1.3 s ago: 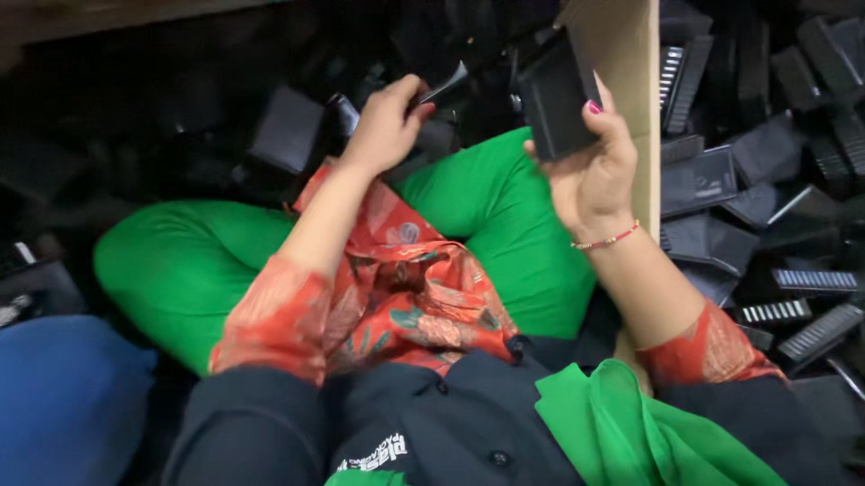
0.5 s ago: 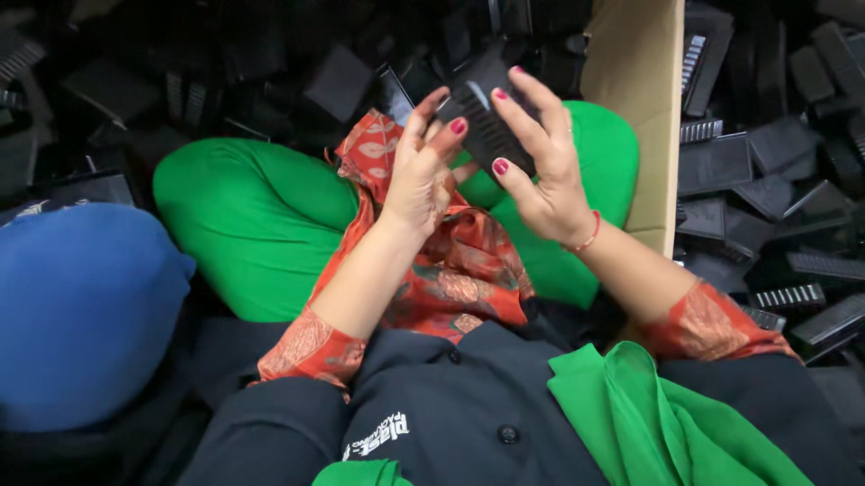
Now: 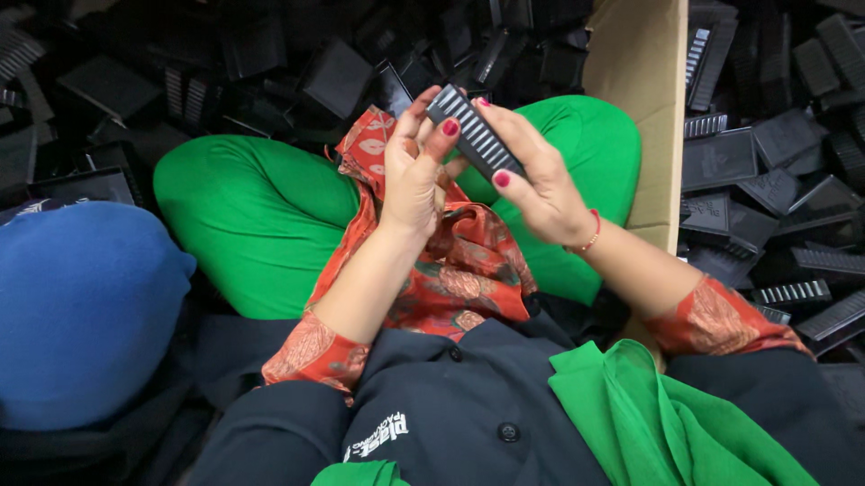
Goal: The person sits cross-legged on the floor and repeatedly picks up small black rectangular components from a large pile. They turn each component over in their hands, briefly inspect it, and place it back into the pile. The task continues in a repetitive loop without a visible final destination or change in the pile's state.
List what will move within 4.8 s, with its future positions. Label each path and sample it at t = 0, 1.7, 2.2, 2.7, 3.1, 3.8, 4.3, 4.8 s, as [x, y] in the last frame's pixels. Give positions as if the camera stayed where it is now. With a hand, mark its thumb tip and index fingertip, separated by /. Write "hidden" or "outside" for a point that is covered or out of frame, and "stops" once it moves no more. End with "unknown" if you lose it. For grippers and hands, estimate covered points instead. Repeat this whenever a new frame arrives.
black ribbed plastic case half: [338, 78] [351, 65] [351, 64] [365, 57] [487, 87] [526, 34] outside [505, 39]
left hand: [449, 131]/[437, 95] [373, 105]/[339, 57] [372, 104]/[339, 54] [390, 82]/[363, 10] [452, 71]/[440, 31] [249, 13]/outside outside [304, 25]/outside

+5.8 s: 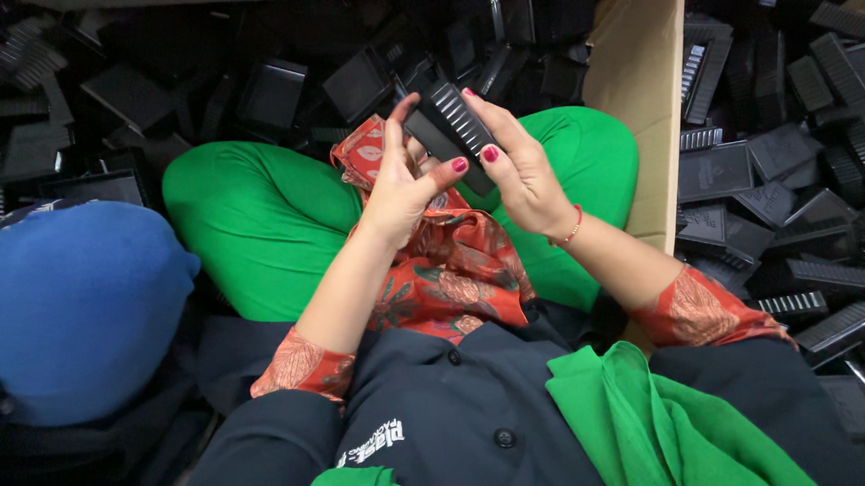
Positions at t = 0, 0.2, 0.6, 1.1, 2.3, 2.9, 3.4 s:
black ribbed plastic case half: [462, 124] [451, 141] [450, 164] hidden hidden hidden hidden
black smooth plastic case half: [442, 146] [442, 150] [447, 182] hidden hidden hidden hidden
black ribbed plastic case half: hidden hidden hidden hidden [537, 82] [555, 85] [583, 71]
left hand: [459, 166]/[416, 93] [463, 171]/[417, 98] [440, 184]/[402, 153] [315, 42]/[293, 22] [280, 89]/[275, 76] [356, 105]/[354, 69] [404, 73]/[406, 65]
right hand: [483, 152]/[465, 100] [475, 162]/[458, 106] [472, 200]/[448, 148] [480, 152]/[481, 81] [548, 78]/[528, 75] [569, 74]/[546, 72] [614, 60]/[568, 65]

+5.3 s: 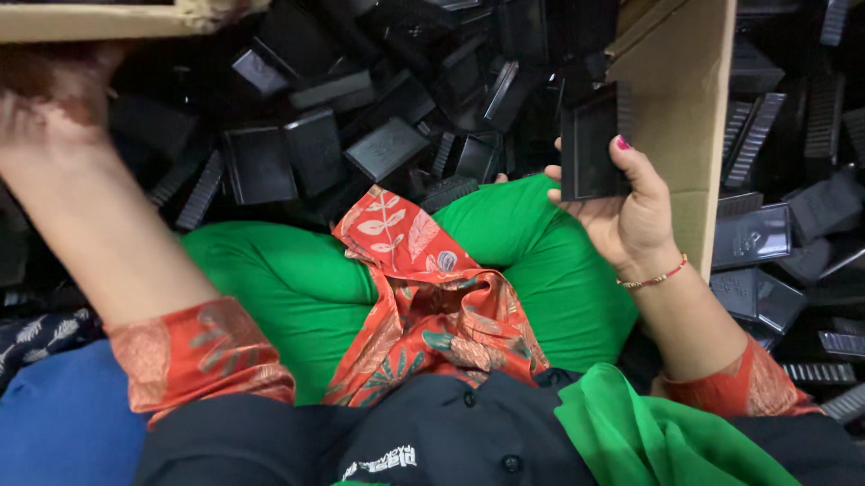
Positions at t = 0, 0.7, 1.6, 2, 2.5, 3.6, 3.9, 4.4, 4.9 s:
black ribbed plastic case half: [595, 142] [590, 152] [545, 163] [527, 185] [529, 188] hidden hidden hidden hidden
black smooth plastic case half: hidden hidden [511, 187] [501, 210] [505, 219] hidden hidden hidden hidden
black ribbed plastic case half: hidden hidden [455, 72] [455, 72] [455, 72] [455, 72] [451, 65] [604, 165] [594, 143]
left hand: outside [367, 25]/outside [540, 214]/[499, 133] [536, 231]/[472, 138] [534, 245]/[480, 145] [145, 18]/[103, 14] [441, 94]/[424, 58] [567, 228]/[561, 203] [431, 66]/[429, 51]
right hand: [622, 142]/[576, 139] [635, 146]/[584, 138] [549, 195]/[561, 137] [540, 217]/[535, 162] [552, 216]/[538, 159] [510, 264]/[503, 202] [531, 231]/[523, 187] [604, 184]/[584, 141] [642, 153]/[576, 142]

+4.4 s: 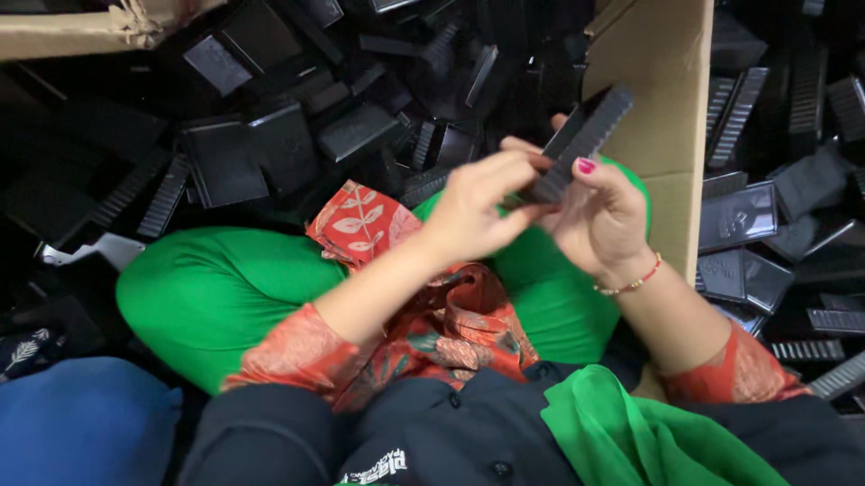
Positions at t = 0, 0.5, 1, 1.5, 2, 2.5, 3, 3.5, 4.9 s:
black ribbed plastic case half: [581, 142] [571, 119] [522, 123] [493, 155] [474, 193] [426, 225] hidden hidden hidden
black smooth plastic case half: hidden hidden [452, 104] [453, 176] [464, 197] [426, 232] hidden hidden hidden
left hand: [546, 210]/[538, 183] [405, 50]/[402, 33] [441, 113]/[438, 91] [459, 194]/[437, 108] [472, 196]/[440, 139] [407, 249]/[339, 204] [326, 45]/[311, 37] [393, 26]/outside [485, 178]/[492, 118]
right hand: [583, 162]/[562, 118] [620, 128]/[553, 119] [532, 169]/[546, 103] [513, 196]/[511, 134] [501, 223]/[486, 168] [482, 253]/[476, 191] [504, 226]/[492, 183] [540, 192]/[542, 139] [530, 175]/[540, 112]

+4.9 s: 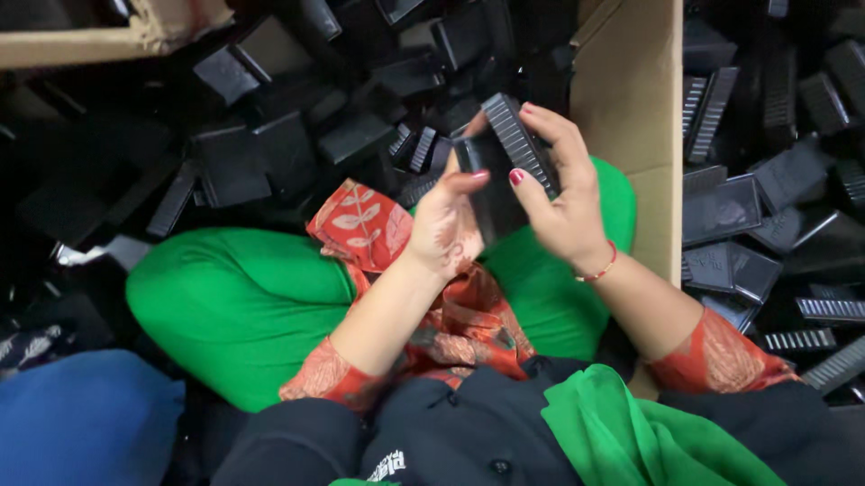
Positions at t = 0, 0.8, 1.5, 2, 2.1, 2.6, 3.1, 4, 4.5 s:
black ribbed plastic case half: [519, 144] [486, 187] [490, 181] [485, 198] [475, 206] [465, 235] hidden hidden hidden
black smooth plastic case half: [488, 186] [472, 198] [467, 207] [469, 221] [464, 218] [461, 249] hidden hidden hidden
black ribbed plastic case half: hidden hidden hidden hidden hidden hidden hidden [527, 255] [528, 172]
left hand: [480, 178]/[486, 123] [473, 194]/[445, 143] [459, 210]/[444, 145] [473, 232]/[448, 153] [469, 229]/[444, 157] [475, 265]/[416, 222] [112, 20]/outside [504, 244]/[517, 209] [382, 53]/[378, 41]
right hand: [522, 175]/[530, 116] [507, 220]/[494, 158] [519, 219]/[507, 155] [505, 238]/[484, 172] [500, 247]/[481, 179] [478, 261]/[454, 210] [490, 222]/[482, 178] [511, 232]/[470, 185] [566, 155]/[505, 148]

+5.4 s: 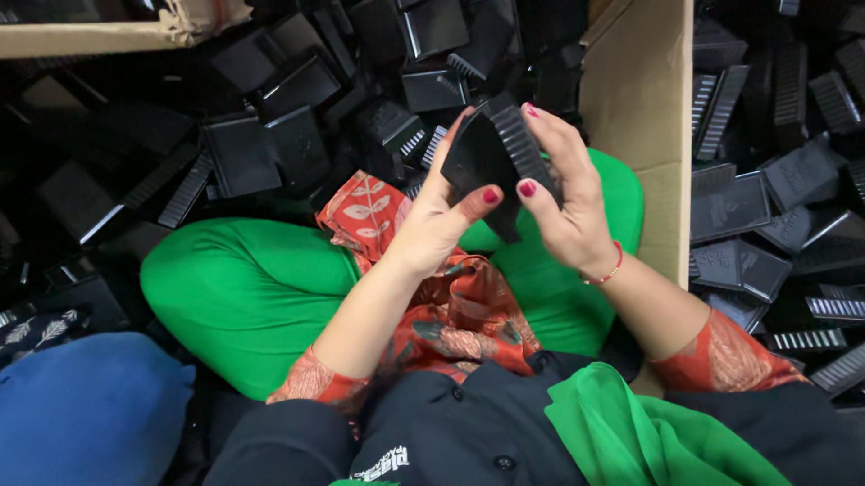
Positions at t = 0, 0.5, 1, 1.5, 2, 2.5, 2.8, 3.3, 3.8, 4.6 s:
black ribbed plastic case half: [520, 149] [489, 182] [472, 215] hidden hidden hidden hidden hidden hidden hidden
black smooth plastic case half: [480, 169] [475, 194] [468, 230] hidden hidden hidden hidden hidden hidden hidden
black plastic case half: hidden hidden hidden hidden hidden [497, 146] [517, 161] [548, 140] [526, 148] [495, 175]
black smooth plastic case half: hidden hidden hidden hidden hidden [302, 15] [302, 15] [303, 11] [471, 158] [468, 196]
left hand: [493, 191]/[468, 114] [485, 205]/[459, 152] [473, 244]/[421, 198] [176, 16]/[157, 3] [351, 58]/[322, 31] [498, 183]/[487, 162] [487, 198]/[478, 157] [326, 51]/outside [440, 147]/[450, 118] [488, 217]/[451, 120]
right hand: [520, 183]/[525, 117] [498, 223]/[492, 152] [485, 249]/[464, 199] [478, 244]/[463, 202] [491, 224]/[478, 195] [488, 223]/[528, 105] [502, 207]/[552, 100] [558, 160]/[553, 106] [548, 153]/[519, 125] [509, 209]/[497, 154]

